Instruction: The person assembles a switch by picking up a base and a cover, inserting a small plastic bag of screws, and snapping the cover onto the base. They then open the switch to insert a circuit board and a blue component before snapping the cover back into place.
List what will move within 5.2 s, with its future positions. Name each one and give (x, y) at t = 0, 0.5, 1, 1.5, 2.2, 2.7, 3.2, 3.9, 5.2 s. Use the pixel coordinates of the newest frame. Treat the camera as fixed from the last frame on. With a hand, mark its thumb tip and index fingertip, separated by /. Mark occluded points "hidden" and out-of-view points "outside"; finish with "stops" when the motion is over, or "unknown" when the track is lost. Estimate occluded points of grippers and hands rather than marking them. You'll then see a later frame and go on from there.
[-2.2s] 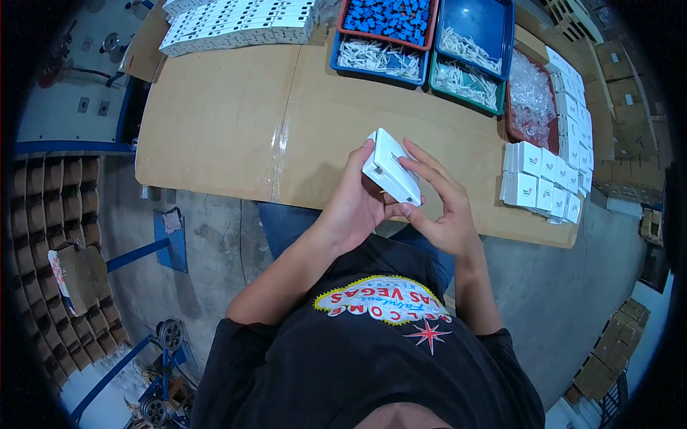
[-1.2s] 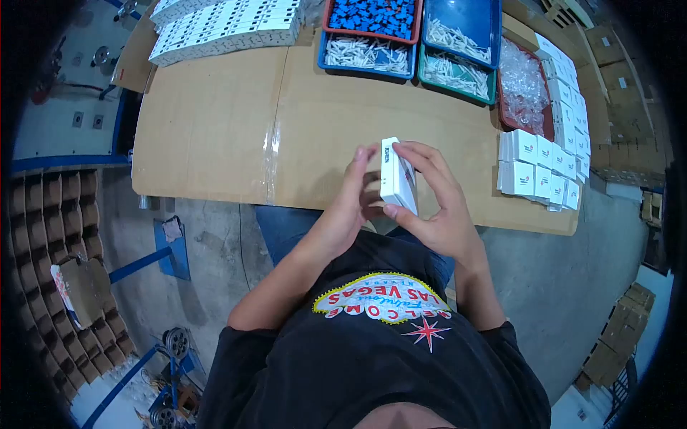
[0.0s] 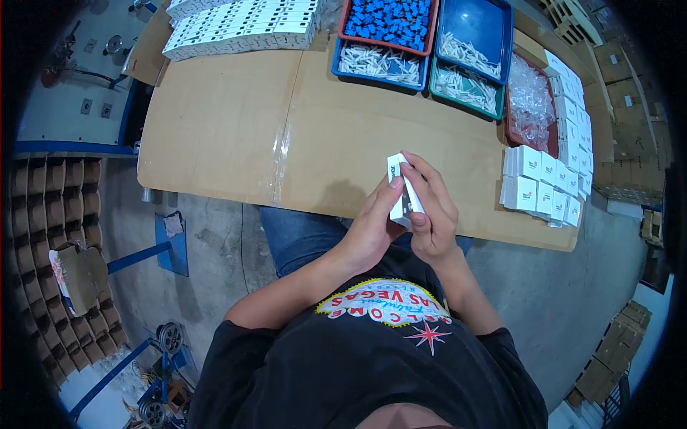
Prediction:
white square switch base: (399, 191) (394, 192) (391, 195) (393, 192) (396, 205) (371, 176) (367, 155) stops
white square switch cover: (411, 192) (407, 198) (404, 193) (411, 194) (415, 212) (445, 193) (440, 171) (449, 167) (449, 167)
left hand: (389, 176)/(416, 177) (395, 187)/(389, 158) (397, 218)/(391, 162) (404, 216)/(398, 160) (403, 222)/(402, 169) (365, 171)/(377, 150) (371, 164)/(348, 137) (390, 176)/(361, 135) (384, 170)/(360, 135)
right hand: (412, 216)/(405, 167) (399, 235)/(396, 169) (392, 240)/(401, 152) (398, 231)/(403, 160) (410, 217)/(404, 176) (463, 184)/(450, 170) (447, 176)/(455, 163) (522, 124)/(523, 120) (562, 94)/(572, 92)

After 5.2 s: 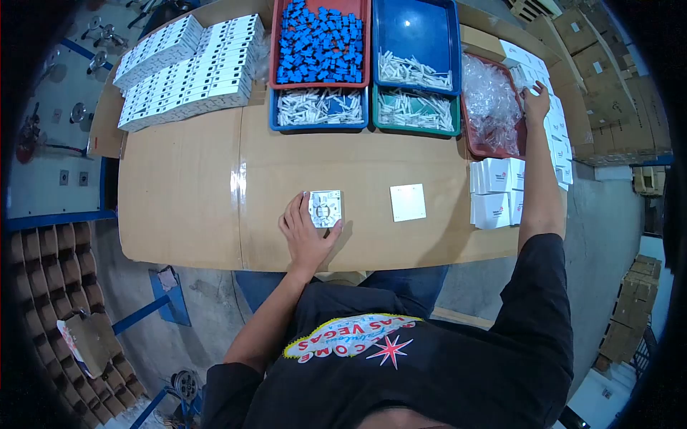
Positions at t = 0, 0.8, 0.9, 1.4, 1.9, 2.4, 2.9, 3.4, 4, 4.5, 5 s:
small clear plastic bag: hidden (404, 217) (361, 246) (332, 241) (330, 240) (324, 237) (333, 242) (323, 244) (331, 244) stops
left hand: (338, 223)/(306, 194) (328, 225)/(317, 207) (351, 242)/(340, 221) (328, 234)/(327, 230) (312, 233)/(312, 232) (312, 233)/(308, 231) (327, 235)/(330, 235) (321, 234)/(326, 235) (332, 239)/(333, 241) (327, 238)/(332, 239) (329, 237)/(334, 230)
right hand: (525, 86)/(536, 81) (403, 214)/(399, 204) (371, 239)/(365, 227) (346, 243)/(343, 231) (342, 242)/(338, 227) (338, 241)/(335, 231) (342, 236)/(342, 233) (335, 247)/(335, 238) (346, 243)/(345, 243) stops

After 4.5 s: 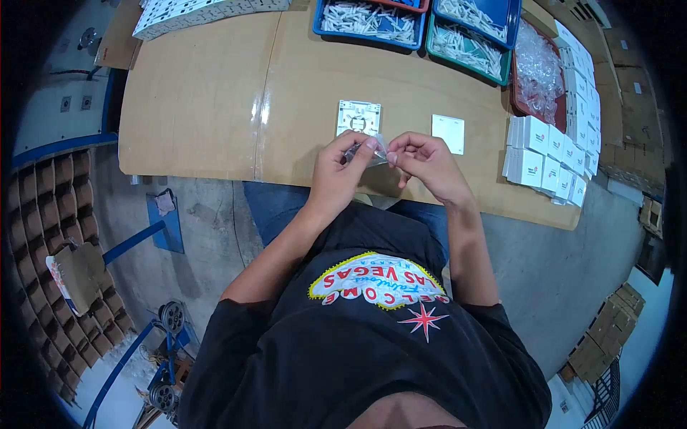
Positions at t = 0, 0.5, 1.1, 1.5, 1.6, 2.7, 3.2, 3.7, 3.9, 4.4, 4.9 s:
small clear plastic bag: (372, 151) (376, 156) (377, 166) (375, 162) (374, 159) (379, 150) (381, 144) (379, 138) (388, 136) (376, 138) (383, 134)
left hand: (370, 143)/(375, 147) (375, 141)/(379, 136) (369, 140)/(378, 141) (376, 143)/(381, 138) (375, 143)/(380, 135) (376, 146)/(373, 144) (376, 152)/(370, 147) (373, 125)/(383, 131) (372, 124)/(382, 126) (356, 120)/(367, 117) (359, 126)/(357, 104)
right hand: (393, 155)/(387, 151) (389, 159)/(389, 152) (399, 156)/(394, 148) (392, 156)/(386, 148) (390, 155)/(383, 149) (386, 148)/(382, 139) (392, 141)/(387, 133) (398, 145)/(399, 133) (396, 137)/(400, 120) (388, 142)/(384, 134) (402, 139)/(397, 131)

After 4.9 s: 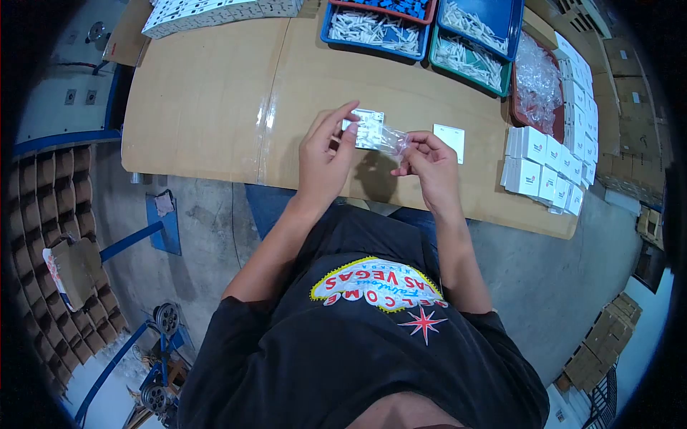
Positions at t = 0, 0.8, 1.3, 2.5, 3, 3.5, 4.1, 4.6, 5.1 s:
small clear plastic bag: (388, 142) (376, 148) (329, 131) (327, 131) (326, 132) (322, 133) (321, 135) stops
left hand: (366, 132)/(364, 112) (384, 159)/(385, 134) (340, 134)/(331, 115) (341, 135)/(333, 114) (336, 137)/(329, 114) (333, 132)/(327, 120) (331, 132)/(325, 125) (332, 131)/(320, 123) (331, 133)/(317, 121)
right hand: (405, 147)/(401, 139) (409, 138)/(400, 135) (458, 60)/(456, 57) (351, 121)/(351, 116) (337, 123)/(333, 123) (382, 41)/(383, 40) (387, 37)/(390, 30) (329, 123)/(330, 115) (318, 134)/(319, 127)

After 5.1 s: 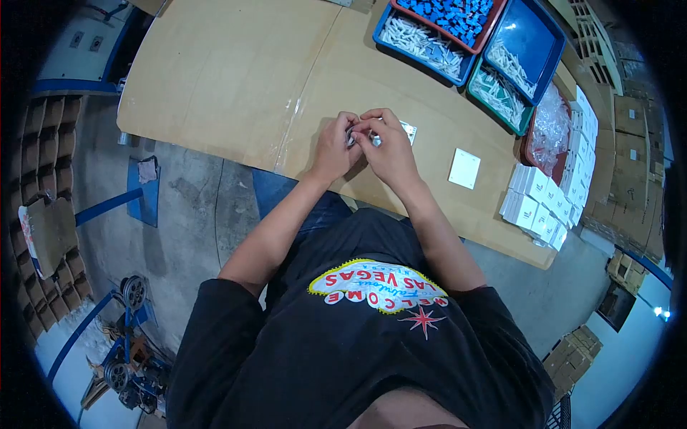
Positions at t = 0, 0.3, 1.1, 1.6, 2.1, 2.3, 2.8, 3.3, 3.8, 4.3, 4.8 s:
small clear plastic bag: (351, 136) (350, 136) (355, 137) (355, 137) (354, 135) (352, 136) (351, 138) (349, 139) (351, 135) (357, 128) (363, 123)
left hand: (366, 137)/(355, 122) (363, 136)/(354, 122) (369, 132)/(363, 127) (369, 133)/(363, 127) (367, 129)/(359, 126) (368, 132)/(358, 128) (364, 140)/(355, 129) (360, 140)/(352, 130) (365, 134)/(356, 129) (351, 104)/(364, 107) (353, 100)/(378, 97)
right hand: (358, 136)/(360, 129) (359, 137)/(356, 130) (520, 81)/(519, 79) (511, 72)/(512, 70) (500, 74)/(497, 69) (409, 112)/(405, 104) (363, 140)/(361, 132) (357, 134)/(358, 131) (368, 126)/(371, 123) (497, 101)/(498, 97) (500, 90)/(502, 87)

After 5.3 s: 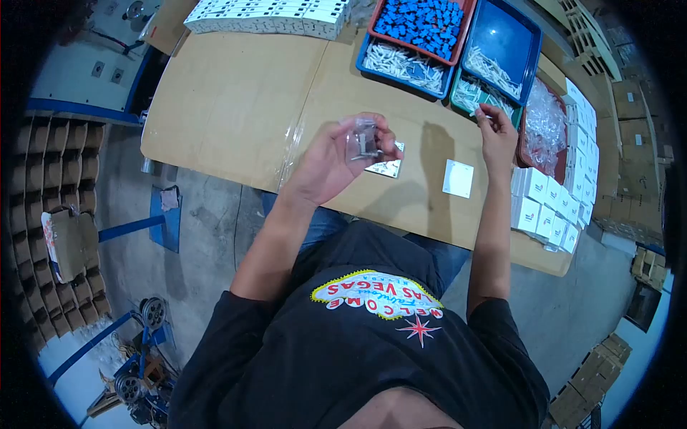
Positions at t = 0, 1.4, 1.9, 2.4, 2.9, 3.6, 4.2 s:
small clear plastic bag: (362, 140) (384, 162) (383, 165) (394, 162) (372, 152) (354, 153) (355, 153)
small white plastic stick: hidden hidden hidden hidden hidden (503, 87) (400, 131)
left hand: (349, 118)/(388, 131) (375, 131)/(409, 147) (361, 124)/(407, 143) (375, 135)/(410, 156) (355, 136)/(382, 136) (341, 140)/(364, 144) (341, 142)/(369, 144)
right hand: (477, 113)/(479, 107) (403, 143)/(395, 141) (398, 169)/(391, 161) (408, 165)/(410, 158) (427, 127)/(425, 124) (500, 86)/(503, 86) (418, 130)/(417, 125)

